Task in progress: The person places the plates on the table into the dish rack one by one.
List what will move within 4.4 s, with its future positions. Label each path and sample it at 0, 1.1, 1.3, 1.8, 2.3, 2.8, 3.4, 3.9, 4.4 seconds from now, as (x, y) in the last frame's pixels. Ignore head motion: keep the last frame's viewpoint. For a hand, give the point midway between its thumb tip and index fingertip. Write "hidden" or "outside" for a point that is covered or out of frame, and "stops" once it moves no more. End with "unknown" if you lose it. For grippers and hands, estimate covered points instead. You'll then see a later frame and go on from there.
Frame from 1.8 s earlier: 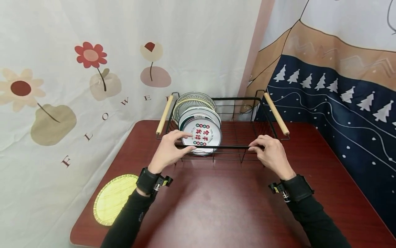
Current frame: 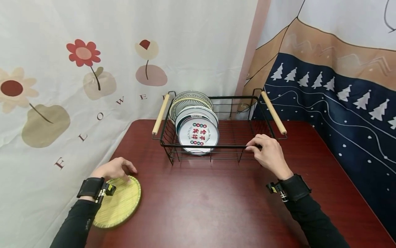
yellow woven bamboo plate: (116, 202) (120, 200) (124, 198) (132, 190) (139, 177) (148, 160) (161, 134) (171, 122) (184, 119)
left hand: (132, 180) (130, 179) (132, 177) (135, 168) (137, 154) (141, 137) (148, 113) (158, 103) (174, 100)

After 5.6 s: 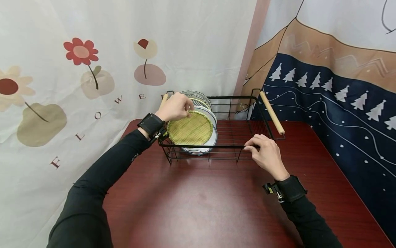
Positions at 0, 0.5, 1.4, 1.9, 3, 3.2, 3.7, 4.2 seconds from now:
yellow woven bamboo plate: (190, 129) (194, 135) (193, 140) stops
left hand: (192, 114) (197, 120) (198, 126) (197, 126) (201, 128) (202, 129) (205, 129) (207, 113)

